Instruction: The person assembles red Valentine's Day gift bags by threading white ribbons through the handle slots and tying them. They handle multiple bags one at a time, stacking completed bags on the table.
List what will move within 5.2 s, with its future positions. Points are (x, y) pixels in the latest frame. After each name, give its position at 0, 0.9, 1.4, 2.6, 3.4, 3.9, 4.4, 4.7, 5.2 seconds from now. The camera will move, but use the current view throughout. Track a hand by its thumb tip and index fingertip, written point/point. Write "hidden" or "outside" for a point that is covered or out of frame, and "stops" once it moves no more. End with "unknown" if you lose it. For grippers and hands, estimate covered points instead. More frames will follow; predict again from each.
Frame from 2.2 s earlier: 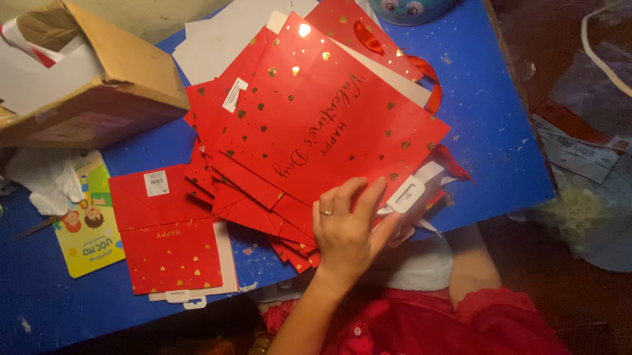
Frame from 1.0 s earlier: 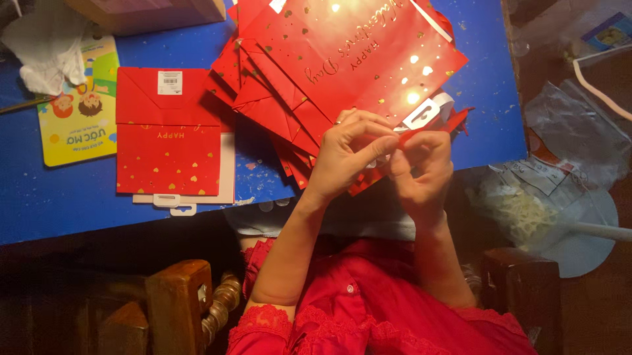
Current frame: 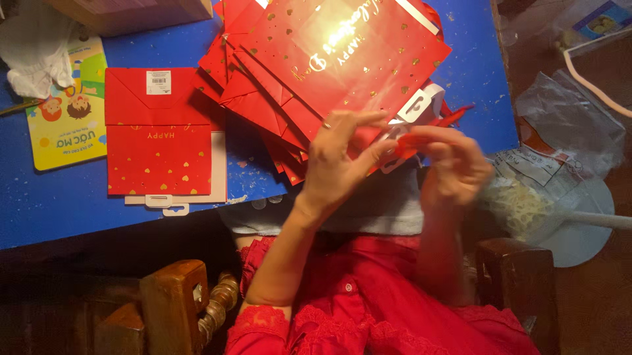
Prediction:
large red Valentine's gift bag: (346, 54) (338, 61) (340, 58) (334, 62) (333, 64) (330, 61) (331, 60) (329, 63) (322, 76)
red ribbon: (425, 133) (462, 132) (464, 129) (353, 108) (323, 98) (342, 102) (329, 100) (324, 100) (318, 94)
left hand: (388, 143)/(379, 109) (350, 121)/(353, 113) (367, 115)/(366, 112) (328, 99)/(338, 93) (333, 105)/(339, 97) (362, 121)/(360, 112) (338, 110)/(345, 96) (338, 109)/(349, 104) (307, 108)/(328, 108)
right hand: (439, 146)/(433, 132) (374, 124)/(383, 123) (380, 121)/(386, 107) (395, 114)/(398, 107) (388, 117)/(391, 110) (384, 117)/(387, 107) (386, 117)/(388, 108) (384, 118)/(385, 108) (378, 123)/(381, 113)

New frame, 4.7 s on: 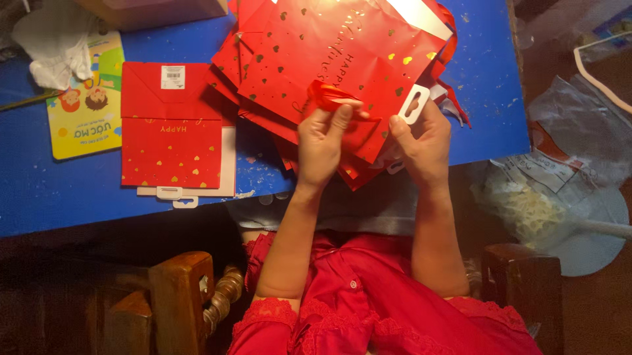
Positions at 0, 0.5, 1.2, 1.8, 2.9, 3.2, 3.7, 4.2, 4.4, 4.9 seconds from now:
large red Valentine's gift bag: (341, 59) (334, 73) (331, 83) (339, 73) (337, 70) (336, 70) (336, 67) (335, 64) (336, 62) (340, 61)
red ribbon: (334, 97) (328, 91) (295, 136) (364, 132) (387, 92) (381, 109) (374, 132) stops
left hand: (347, 107)/(359, 102) (316, 105)/(337, 105) (191, 121)/(222, 102) (357, 94)/(361, 96) (379, 79)/(367, 89) (387, 84)/(375, 93) (389, 86)/(382, 94) (391, 82)/(385, 82) (390, 84)/(387, 83) (386, 83)/(391, 61)
right hand: (395, 117)/(396, 108) (388, 122)/(391, 112) (397, 124)/(408, 98) (396, 125)/(413, 80) (391, 129)/(406, 90) (406, 124)/(402, 86) (396, 87)/(396, 82) (401, 84)/(394, 84) (399, 83)/(395, 85) (397, 90)/(393, 74)

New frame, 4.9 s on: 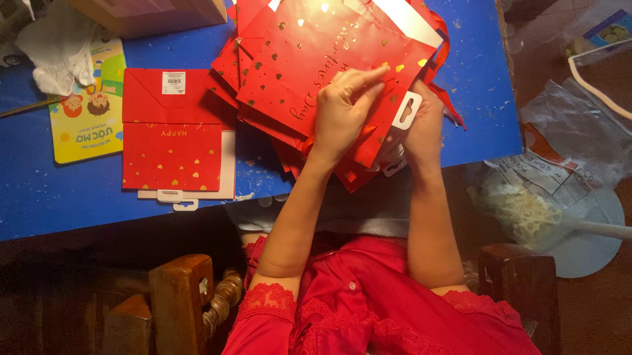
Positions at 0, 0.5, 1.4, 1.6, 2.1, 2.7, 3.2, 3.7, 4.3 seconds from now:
red ribbon: (367, 131) (348, 138) (315, 150) (345, 136) (425, 97) (380, 106) (378, 106) (376, 102) (383, 97)
left hand: (381, 87)/(385, 66) (385, 97)/(388, 89) (404, 98)/(392, 91) (410, 98)/(388, 86) (397, 95)/(382, 85) (393, 146)/(393, 79) (383, 121)/(391, 84) (382, 120)/(390, 84) (384, 112)/(388, 81)
right hand: (391, 94)/(387, 78) (387, 102)/(388, 83) (403, 102)/(404, 94) (402, 102)/(401, 99) (451, 103)/(449, 94) (408, 100)/(412, 81) (401, 92)/(403, 94) (409, 93)/(418, 82) (421, 98)/(431, 90)

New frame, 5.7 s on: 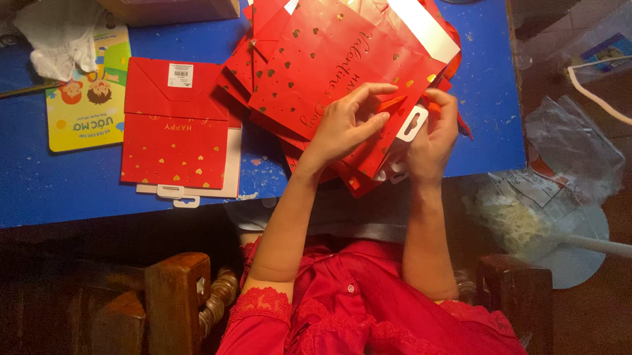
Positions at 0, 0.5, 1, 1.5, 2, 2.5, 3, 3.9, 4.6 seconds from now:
large red Valentine's gift bag: (344, 73) (343, 73) (343, 72) (348, 67) (361, 27) (356, 69) (360, 83) (334, 85) (295, 89)
red ribbon: (391, 103) (389, 104) (395, 109) (389, 90) (381, 60) (391, 90) (381, 96) (364, 107) hidden
stack of red gift bags: (278, 128) (278, 128) (278, 128) (278, 128) (278, 128) (278, 128) (278, 128) (278, 128) (357, 80)
left hand: (385, 117)/(392, 90) (386, 119)/(392, 95) (405, 148)/(398, 89) (398, 130)/(405, 92) (382, 101)/(390, 58) (392, 117)/(404, 95) (410, 139)/(408, 146) (352, 142)/(356, 122) (338, 197)/(320, 140)
right hand: (418, 101)/(424, 89) (412, 99)/(412, 99) (441, 100)/(436, 97) (427, 109)/(422, 85) (405, 75)/(410, 61) (423, 91)/(426, 82) (417, 107)/(418, 98) (444, 110)/(453, 91) (336, 143)/(383, 97)

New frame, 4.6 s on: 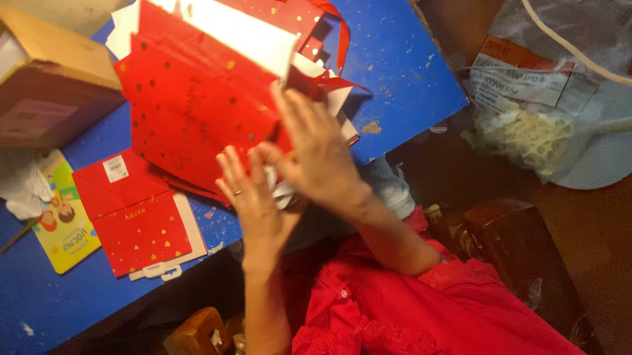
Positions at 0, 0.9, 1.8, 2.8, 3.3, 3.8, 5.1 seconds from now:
large red Valentine's gift bag: (205, 110) (164, 119) (137, 128) (175, 109) (201, 99) (170, 73) (170, 73)
stack of red gift bags: (252, 74) (208, 93) (179, 92) (233, 83) (221, 128) (174, 141) (174, 141)
white ribbon: hidden outside outside hidden hidden hidden (185, 74)
left hand: (307, 191)/(249, 149) (265, 207)/(207, 160) (257, 211)/(186, 173) (285, 189)/(230, 142) (312, 169)/(272, 122) (323, 146)/(284, 96) outside
right hand: (259, 146)/(280, 79) (260, 95)/(265, 63) (216, 139)/(234, 130) unknown

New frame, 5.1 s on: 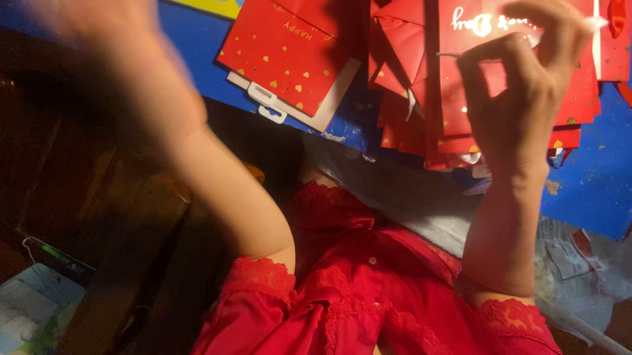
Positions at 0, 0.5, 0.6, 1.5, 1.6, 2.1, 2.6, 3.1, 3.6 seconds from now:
small red gift bag: (291, 44) (301, 41) (305, 30) (308, 11) (308, 11) (308, 11) (310, 16) (307, 9) outside
small pale pink gift bag: (338, 94) (315, 117) (316, 115) (243, 54) (243, 54) (243, 54) (243, 54) (239, 49) outside
white ribbon: (533, 41) (511, 50) (507, 48) (555, 50) (558, 50) (450, 24) (445, 48) (455, 38) (446, 59)
left hand: (147, 9)/outside (283, 50)/(219, 0) (286, 47)/(235, 2) unknown
right hand: (468, 63)/(470, 63) (427, 68)/(439, 71) (427, 68)/(438, 72) (444, 30)/outside (453, 30)/outside (478, 45)/(466, 51) (487, 39)/(475, 44) (410, 65)/(404, 63) (463, 59)/(455, 50)

